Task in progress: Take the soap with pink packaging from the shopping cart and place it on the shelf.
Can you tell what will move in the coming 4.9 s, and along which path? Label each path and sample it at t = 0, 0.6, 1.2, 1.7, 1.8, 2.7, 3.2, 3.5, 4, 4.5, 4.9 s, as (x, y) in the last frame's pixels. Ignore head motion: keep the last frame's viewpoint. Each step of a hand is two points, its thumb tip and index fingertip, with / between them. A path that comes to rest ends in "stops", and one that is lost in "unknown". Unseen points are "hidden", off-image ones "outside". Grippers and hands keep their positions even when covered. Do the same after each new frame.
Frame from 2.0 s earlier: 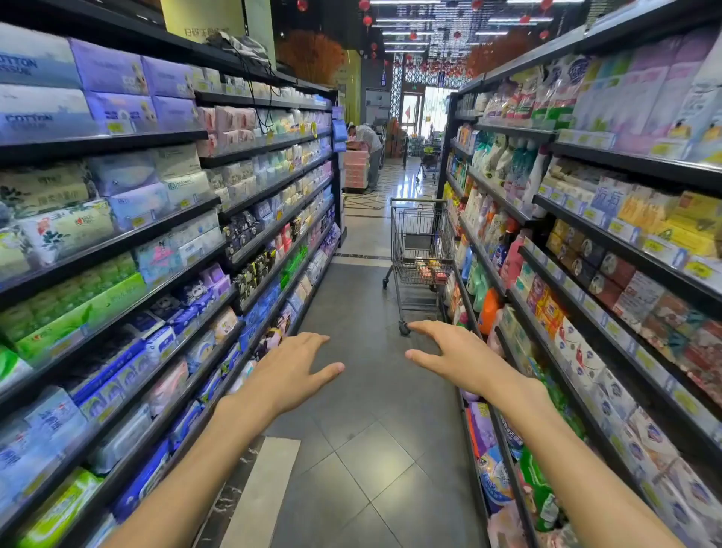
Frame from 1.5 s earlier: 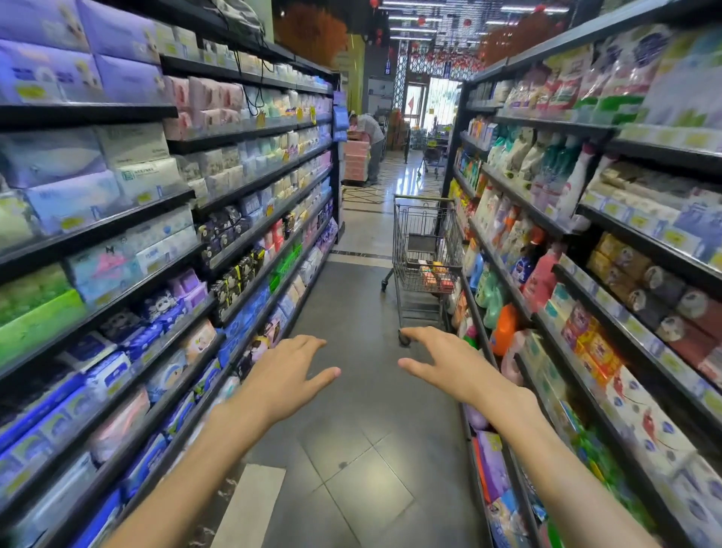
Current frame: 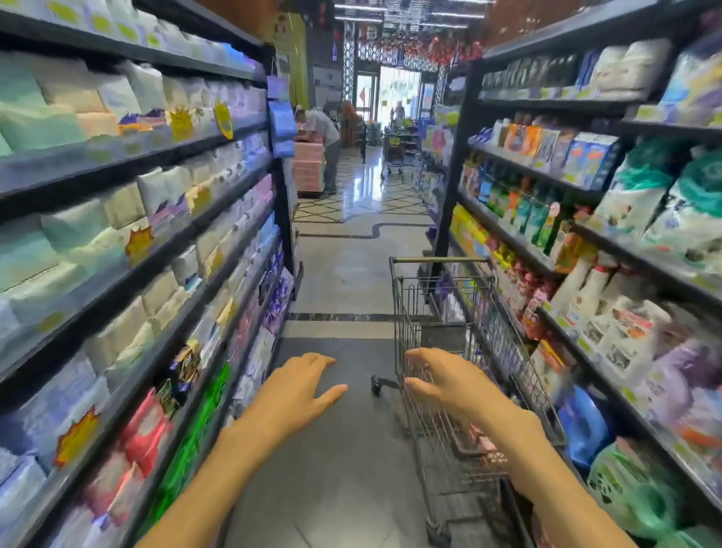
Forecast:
pink and white goat soap box: hidden (476, 423) (476, 423) (476, 423) (476, 423) (479, 405) (466, 397) (471, 394) (479, 387) (536, 358) (612, 381)
pink and yellow goat soap box: hidden (492, 439) (492, 439) (492, 439) (492, 439) (494, 438) (489, 459) (488, 455) (487, 441) (544, 406) (610, 460)
left hand: (345, 384)/(332, 356) (411, 263)/(410, 255) (496, 288)/(506, 286) (481, 374)/(491, 377) (478, 388)/(485, 389) (473, 403)/(484, 402) (462, 393)/(470, 393) (465, 391)/(474, 390) (472, 381)/(480, 382) (523, 347)/(537, 349) (594, 362)/(626, 364)
right hand: (406, 381)/(408, 351) (439, 261)/(446, 251) (521, 288)/(540, 289) (509, 373)/(523, 382) (504, 383)/(518, 392) (498, 421)/(509, 436) (490, 439)/(497, 457) (492, 445)/(494, 446) (491, 431)/(499, 437) (535, 393)/(546, 392) (584, 429)/(612, 446)

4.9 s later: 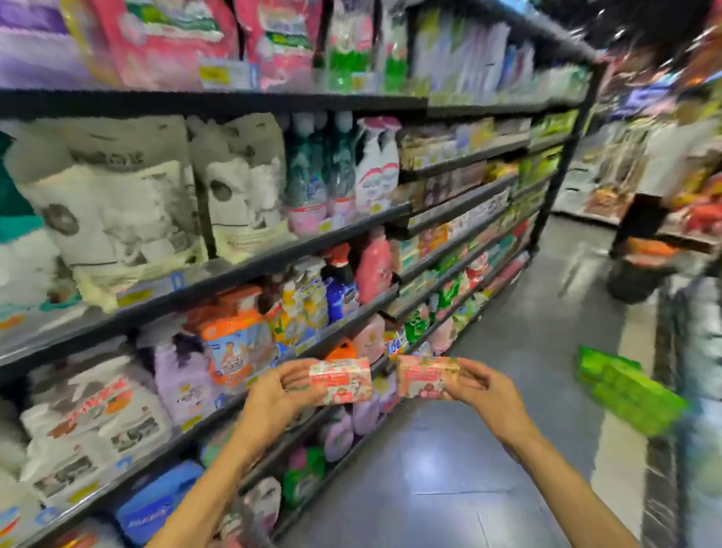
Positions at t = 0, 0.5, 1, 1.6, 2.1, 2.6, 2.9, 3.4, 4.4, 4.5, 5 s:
pink and white goat soap box: (341, 381) (542, 274) (592, 215) (576, 178) (539, 163) (505, 164) (497, 167) (487, 177) stops
pink and yellow goat soap box: (428, 377) (626, 282) (659, 226) (620, 182) (566, 162) (519, 157) (509, 161) (504, 168) (493, 173) (491, 175) (486, 179)
left hand: (327, 395)/(319, 368) (527, 283)/(520, 261) (585, 215)/(577, 202) (572, 178)/(567, 169) (536, 165)/(530, 158) (501, 167)/(491, 162) (492, 170)/(482, 168) (482, 180)/(471, 180) (477, 182)/(470, 183) stops
right hand: (445, 385)/(448, 365) (654, 286)/(654, 272) (678, 226)/(681, 216) (632, 183)/(633, 175) (577, 160)/(574, 156) (528, 154)/(523, 151) (518, 157)/(511, 154) (512, 163)/(505, 160) (499, 168)/(496, 166) (497, 170)/(496, 169) (494, 178)/(494, 172)

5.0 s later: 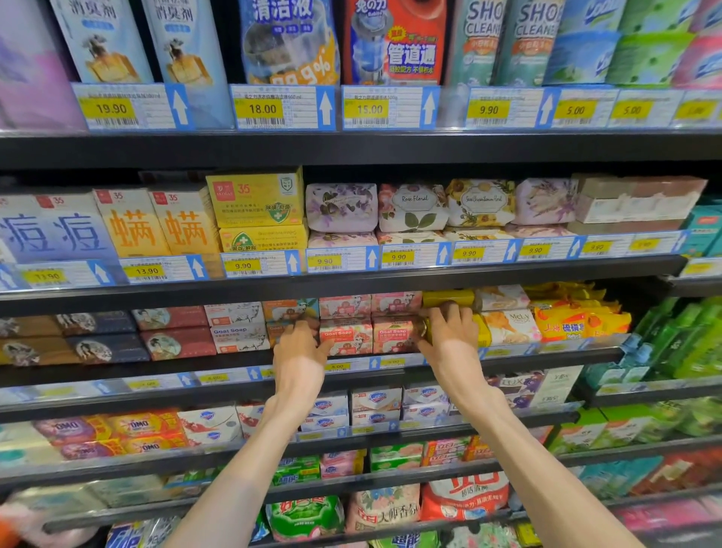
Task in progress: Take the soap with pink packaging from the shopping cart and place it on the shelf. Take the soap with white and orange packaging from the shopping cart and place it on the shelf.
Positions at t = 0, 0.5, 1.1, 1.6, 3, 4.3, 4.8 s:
left hand: (332, 339)/(314, 332) (332, 339)/(315, 331) (259, 391)/(231, 362) outside unknown
right hand: (421, 342)/(432, 325) (387, 364)/(388, 346) (299, 384)/(296, 351) outside unknown

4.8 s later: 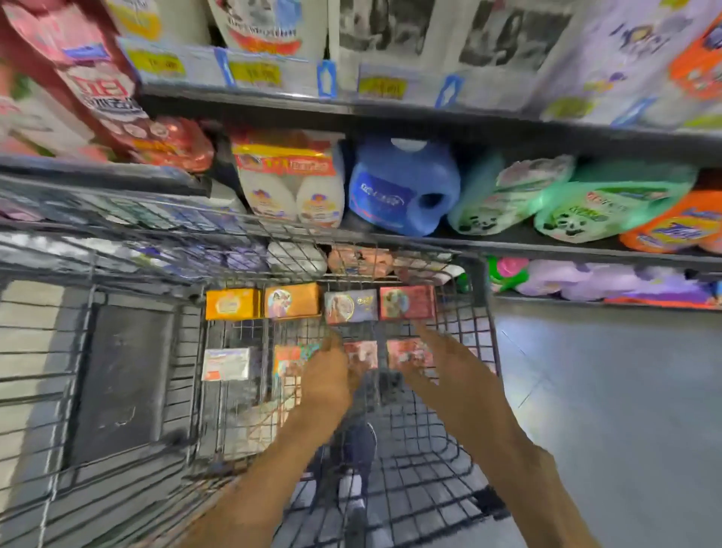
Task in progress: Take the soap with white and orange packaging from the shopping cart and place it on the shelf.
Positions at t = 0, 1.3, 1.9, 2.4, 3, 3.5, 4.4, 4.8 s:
pink and white goat soap box: (360, 355) (369, 362) (356, 367) (342, 369) (385, 350) hidden hidden hidden
pink and yellow goat soap box: (408, 353) (409, 353) (407, 352) (391, 367) (464, 373) hidden hidden hidden
left hand: (361, 359)/(337, 339) (364, 376)/(347, 348) (352, 382)/(341, 354) (340, 384)/(323, 356) (354, 374)/(358, 333) unknown
right hand: (405, 359)/(414, 316) (406, 353)/(435, 332) (398, 348)/(432, 329) (393, 370)/(417, 339) (491, 398)/(501, 382) unknown

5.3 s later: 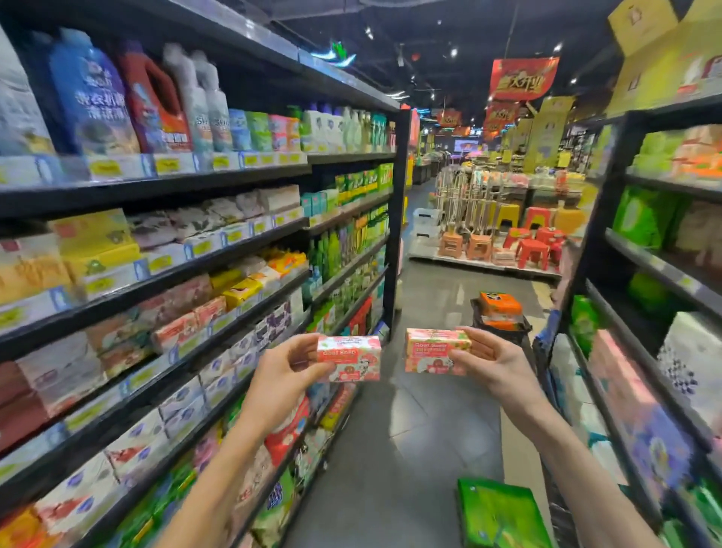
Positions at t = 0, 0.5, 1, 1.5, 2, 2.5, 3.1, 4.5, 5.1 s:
pink and white goat soap box: (349, 358) (281, 283) (206, 299) (181, 305) (173, 308) (171, 308) (170, 308) hidden hidden
pink and yellow goat soap box: (437, 351) (328, 271) (248, 275) (231, 277) (218, 282) (209, 285) (204, 291) hidden hidden
left hand: (332, 364)/(326, 336) (273, 289)/(264, 275) (200, 305)/(182, 298) (170, 312)/(162, 302) (162, 313)/(149, 316) (168, 313)/(136, 314) (167, 314)/(139, 315) outside unknown
right hand: (455, 359)/(457, 333) (338, 270)/(338, 257) (256, 268)/(251, 259) (237, 270)/(233, 265) (224, 275)/(222, 273) (216, 280)/(216, 273) (210, 282)/(216, 283) (206, 524)/outside unknown

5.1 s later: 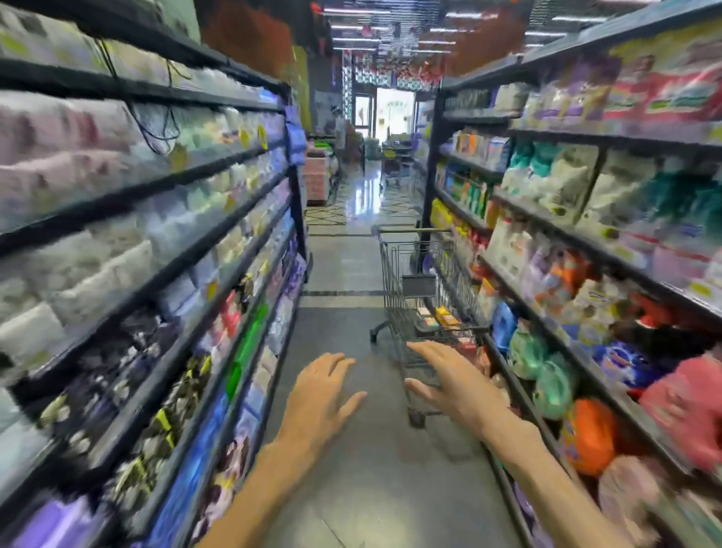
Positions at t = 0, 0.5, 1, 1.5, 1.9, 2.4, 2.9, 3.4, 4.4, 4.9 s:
white goat soap box with orange corner: (425, 315) (425, 315) (425, 315) (425, 315) (425, 315) (425, 315) (429, 314) (428, 309) (437, 294) (460, 260)
orange and teal soap box: (434, 324) (434, 324) (434, 324) (434, 324) (434, 324) (434, 324) (434, 324) (435, 323) (443, 320) (463, 284)
left hand: (366, 397)/(352, 372) (349, 291)/(339, 283) (359, 242)/(352, 239) (409, 225)/(410, 223) (436, 248)/(438, 250) (432, 291)/(433, 291) (430, 313)/(429, 308) (428, 306)/(429, 305) (434, 291)/(437, 290) (456, 256)/(464, 257)
right hand: (411, 386)/(415, 349) (387, 287)/(390, 267) (399, 241)/(405, 231) (434, 231)/(445, 225) (451, 251)/(464, 253) (440, 288)/(449, 292) (433, 305)/(442, 311) (438, 311)/(443, 319) (441, 308)/(447, 312) (453, 272)/(458, 273)

